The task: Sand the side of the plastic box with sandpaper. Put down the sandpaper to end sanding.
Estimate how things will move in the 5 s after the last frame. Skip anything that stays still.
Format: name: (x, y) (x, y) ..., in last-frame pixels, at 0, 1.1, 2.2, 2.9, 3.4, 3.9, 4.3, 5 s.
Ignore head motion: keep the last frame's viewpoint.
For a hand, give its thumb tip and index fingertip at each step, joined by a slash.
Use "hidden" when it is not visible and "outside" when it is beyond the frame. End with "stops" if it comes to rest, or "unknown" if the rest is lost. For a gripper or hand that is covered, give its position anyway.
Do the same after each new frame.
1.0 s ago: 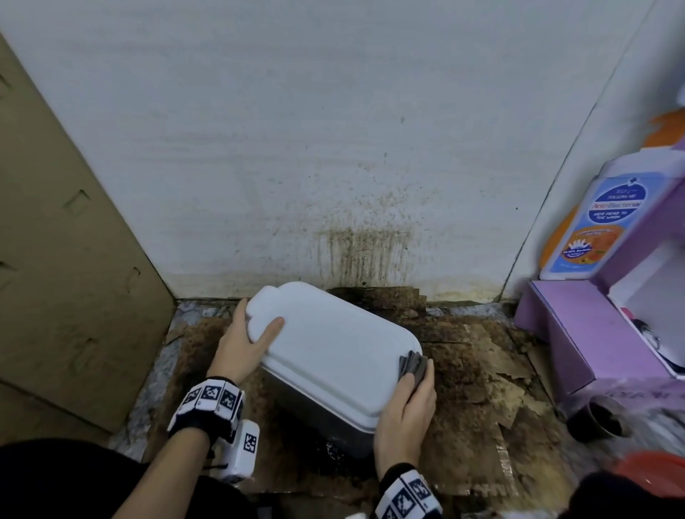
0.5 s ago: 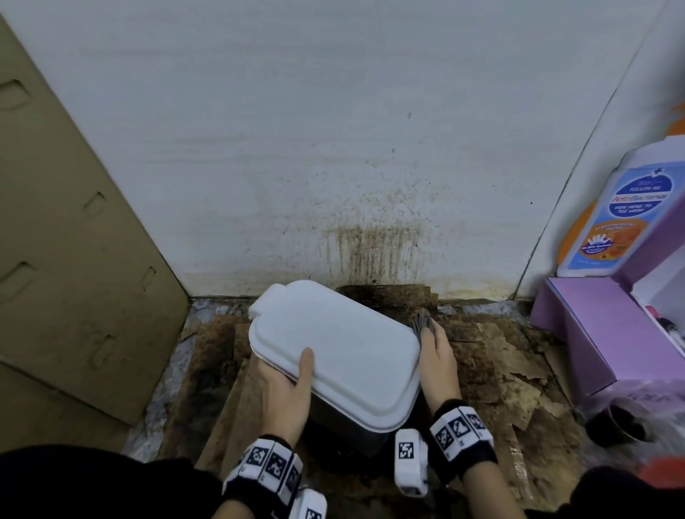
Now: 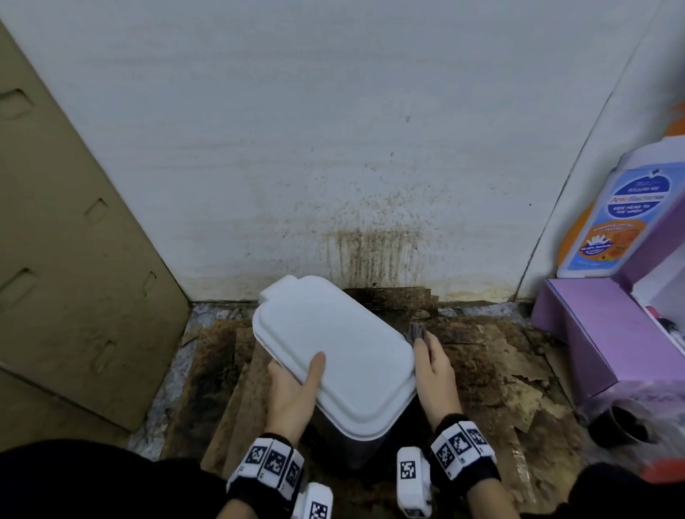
dark plastic box with white lid: (336, 358) (350, 352) (357, 352) (357, 351) (359, 351) (360, 349) (354, 368) (354, 368)
folded gray sandpaper: (417, 333) (405, 340) (418, 352) (343, 330) (355, 359) (338, 375) (360, 378) (423, 368)
left hand: (324, 353)/(297, 350) (338, 357)/(311, 346) (323, 350)/(313, 327) (303, 350)/(293, 331) (304, 349)/(296, 331) (302, 351)/(297, 333) (337, 341)/(341, 322) (411, 339)/(406, 338)
right hand: (421, 338)/(419, 324) (400, 340)/(402, 328) (418, 353)/(419, 342) (337, 345)/(335, 311) (358, 375)/(350, 337) (336, 385)/(319, 352) (369, 385)/(383, 361) (441, 359)/(447, 344)

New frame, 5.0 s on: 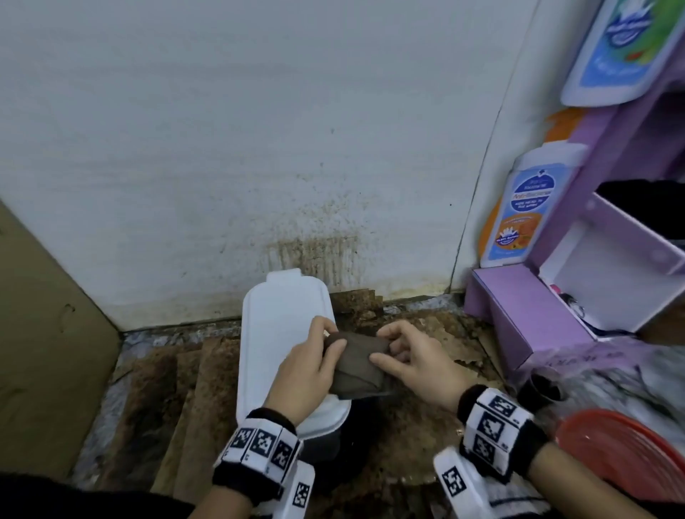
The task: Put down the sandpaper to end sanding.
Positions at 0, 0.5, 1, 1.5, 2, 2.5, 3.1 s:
folded gray sandpaper: (359, 365) (593, 311) (617, 408) (561, 453) (556, 456) (553, 451) (551, 451)
left hand: (345, 339)/(340, 339) (576, 281)/(556, 283) (603, 391)/(591, 379) (554, 435)/(542, 426) (554, 439)/(546, 437) (541, 435)/(542, 433) (551, 441)/(535, 432)
right hand: (374, 354)/(380, 339) (623, 298)/(644, 313) (644, 406)/(650, 423) (580, 457)/(578, 469) (575, 461)/(572, 468) (571, 455)/(569, 459) (570, 450)/(566, 454)

